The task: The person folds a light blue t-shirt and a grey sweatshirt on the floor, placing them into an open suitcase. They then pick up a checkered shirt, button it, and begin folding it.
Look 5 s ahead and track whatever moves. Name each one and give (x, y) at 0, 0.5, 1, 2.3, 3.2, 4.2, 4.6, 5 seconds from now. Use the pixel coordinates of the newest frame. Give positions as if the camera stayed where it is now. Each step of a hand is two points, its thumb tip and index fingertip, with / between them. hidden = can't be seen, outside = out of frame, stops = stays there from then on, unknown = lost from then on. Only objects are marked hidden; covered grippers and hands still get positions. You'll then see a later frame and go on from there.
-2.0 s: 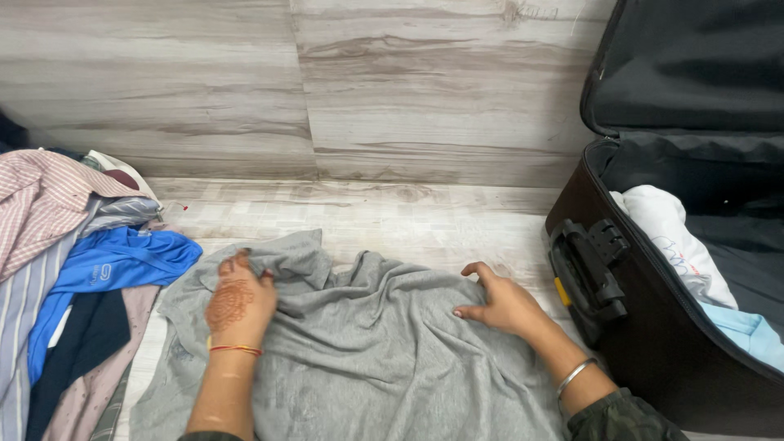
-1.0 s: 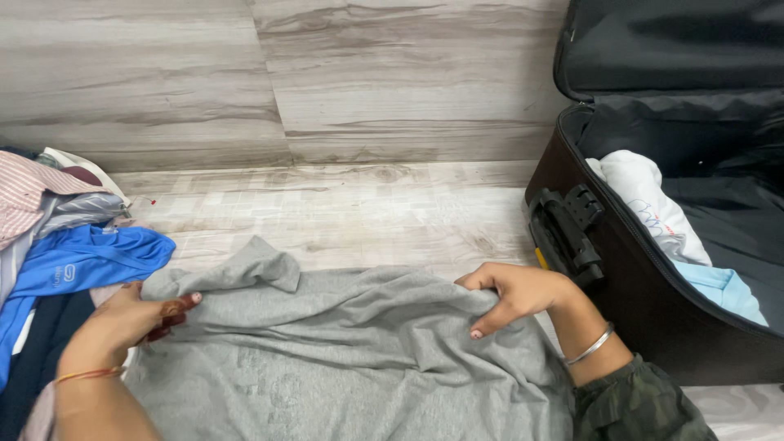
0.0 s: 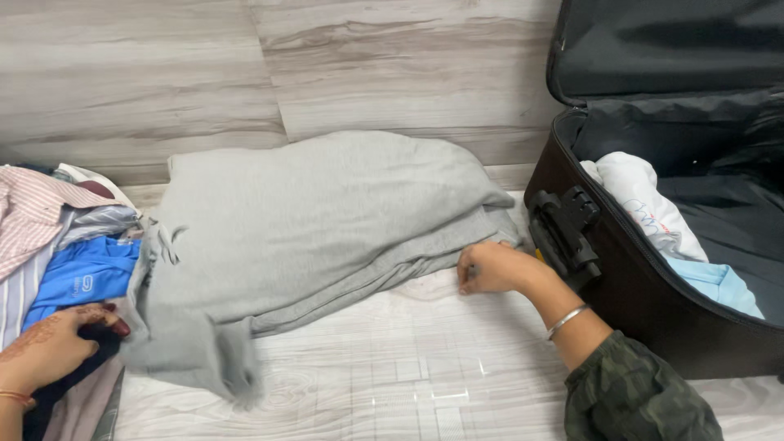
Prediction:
grey t-shirt: (312, 233) (306, 248) (313, 251) (349, 306) (340, 296) (330, 319) (344, 326) (358, 300)
left hand: (105, 333)/(117, 315) (342, 298)/(321, 280) (363, 277)/(333, 263) (304, 258)/(275, 232) (271, 220)/(242, 214) (145, 286)/(139, 270) (298, 286)/(294, 274) (355, 250)/(332, 227)
right hand: (465, 295)/(467, 287) (407, 280)/(405, 258) (396, 263)/(397, 251) (385, 265)/(416, 229) (403, 217)/(403, 199) (497, 248)/(480, 230) (501, 277)/(486, 267) (462, 221)/(472, 212)

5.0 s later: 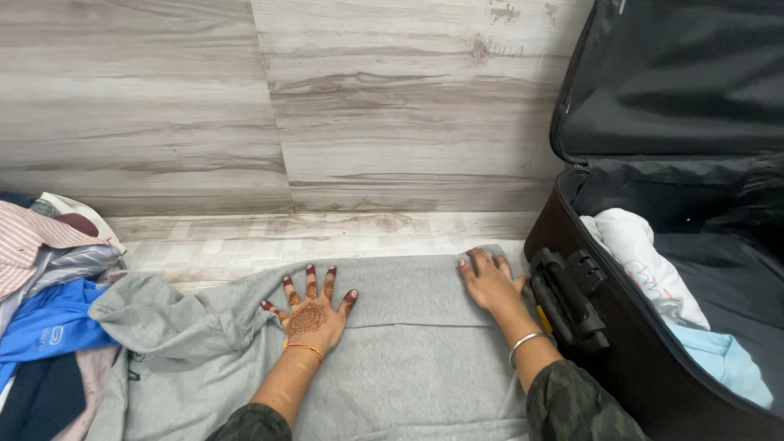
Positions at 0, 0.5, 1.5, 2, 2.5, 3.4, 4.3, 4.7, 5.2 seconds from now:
grey t-shirt: (355, 343) (365, 329) (338, 328) (333, 325) (337, 326) (331, 313) (334, 287) (351, 275) (338, 272)
left hand: (355, 292)/(331, 267) (378, 282)/(367, 256) (223, 283)/(216, 282) (231, 285)/(223, 260) (309, 336)/(297, 293) (267, 332)/(262, 327) (303, 287)/(287, 265) (219, 328)/(220, 315) (203, 337)/(210, 329)
right hand: (463, 262)/(472, 253) (380, 283)/(388, 255) (393, 283)/(401, 254) (392, 281)/(400, 254) (401, 306)/(401, 275) (534, 327)/(518, 310) (421, 277)/(441, 240) (444, 249)/(467, 223) (326, 335)/(322, 326)

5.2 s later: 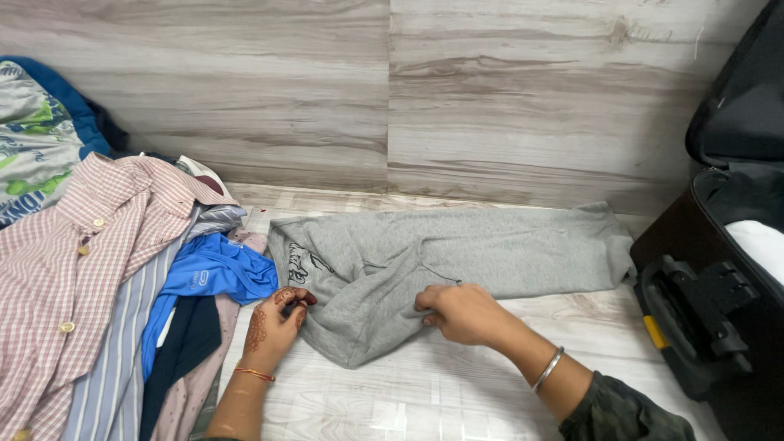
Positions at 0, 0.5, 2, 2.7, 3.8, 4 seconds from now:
grey t-shirt: (435, 260) (448, 257) (444, 264) (435, 265) (428, 278) (430, 304)
left hand: (303, 306)/(309, 299) (292, 291)/(291, 293) (333, 277)/(311, 260) (330, 276)/(293, 254) (345, 310)/(329, 264) (303, 325)/(297, 277)
right hand: (425, 322)/(420, 312) (360, 205)/(376, 162) (372, 231)/(385, 227) (380, 270)/(370, 277) (540, 280)/(573, 261) (558, 313)/(600, 282)

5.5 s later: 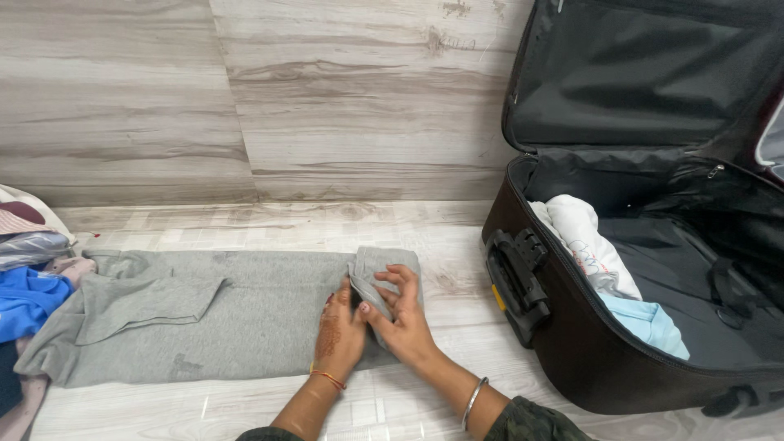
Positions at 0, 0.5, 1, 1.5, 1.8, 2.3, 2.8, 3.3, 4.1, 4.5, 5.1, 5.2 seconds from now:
grey t-shirt: (239, 316) (243, 318) (245, 314) (302, 313) (286, 311) (274, 315) (278, 318) (284, 311) (292, 313) (311, 318) (296, 321) (296, 320)
left hand: (361, 301)/(347, 273) (358, 316)/(349, 280) (352, 317)/(347, 296) (358, 315)/(344, 282) (369, 320)/(350, 286) (368, 334)/(346, 292) (378, 323)/(369, 285) (396, 329)/(377, 292) (403, 331)/(384, 286) (362, 323)/(340, 286) (352, 311)/(346, 274) (355, 314)/(345, 276)
right hand: (368, 304)/(389, 268) (399, 290)/(404, 270) (395, 309)/(418, 277) (459, 278)/(471, 242) (405, 295)/(408, 256) (390, 340)/(365, 299) (408, 341)/(387, 286) (367, 275)/(372, 247) (411, 309)/(438, 284) (417, 298)/(432, 263) (368, 342)/(365, 311) (379, 318)/(384, 289)

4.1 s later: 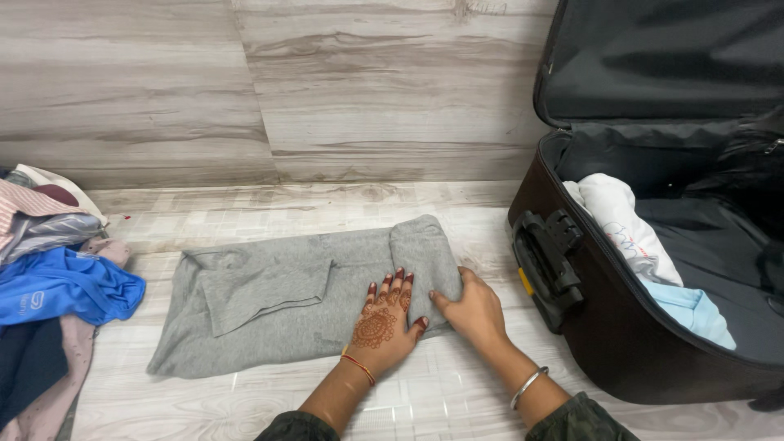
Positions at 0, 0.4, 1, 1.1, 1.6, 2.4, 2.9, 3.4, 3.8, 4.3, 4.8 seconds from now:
grey t-shirt: (312, 296) (332, 303) (316, 305) (316, 304) (321, 307) (337, 296) (340, 298) (341, 300) (359, 289) (370, 286) (400, 309)
left hand: (424, 317)/(405, 272) (382, 309)/(360, 271) (373, 296)/(366, 259) (375, 299)/(366, 260) (378, 300)/(363, 265) (386, 312)/(344, 264) (363, 299)/(341, 257) (379, 290)/(352, 261) (382, 288)/(360, 262) (363, 280)/(331, 265) (379, 297)/(365, 273)
right hand: (433, 295)/(460, 270) (440, 285)/(456, 249) (389, 328)/(386, 296) (400, 304)/(405, 275) (403, 305)/(432, 268) (399, 337)/(379, 288) (395, 338)/(373, 283) (386, 311)/(401, 281) (407, 302)/(430, 264) (376, 341)/(382, 296) (416, 277)/(413, 279)

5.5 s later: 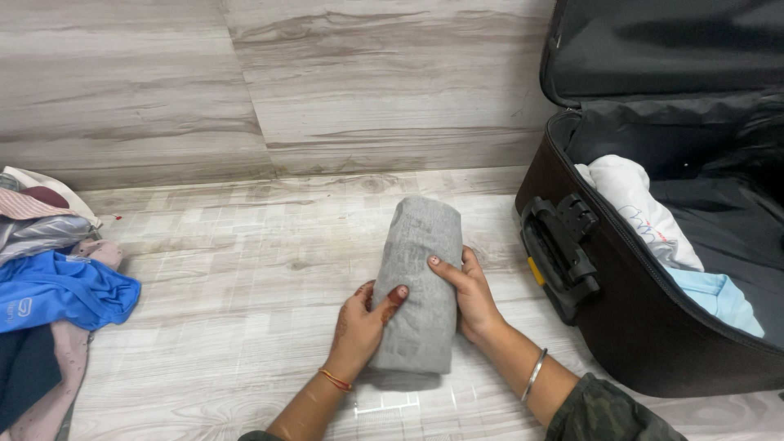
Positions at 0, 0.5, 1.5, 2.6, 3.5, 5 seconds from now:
grey t-shirt: (416, 288) (378, 288) (499, 269) (738, 154) (683, 201) (689, 205)
left hand: (402, 292)/(392, 289) (391, 288)/(360, 238) (465, 268)/(441, 236) (729, 131)/(685, 99) (685, 203)/(639, 161) (667, 223)/(640, 204)
right hand: (432, 258)/(438, 245) (382, 270)/(388, 228) (518, 334)/(558, 224) (758, 148)/(754, 111) (689, 181)/(695, 169) (696, 232)/(675, 175)

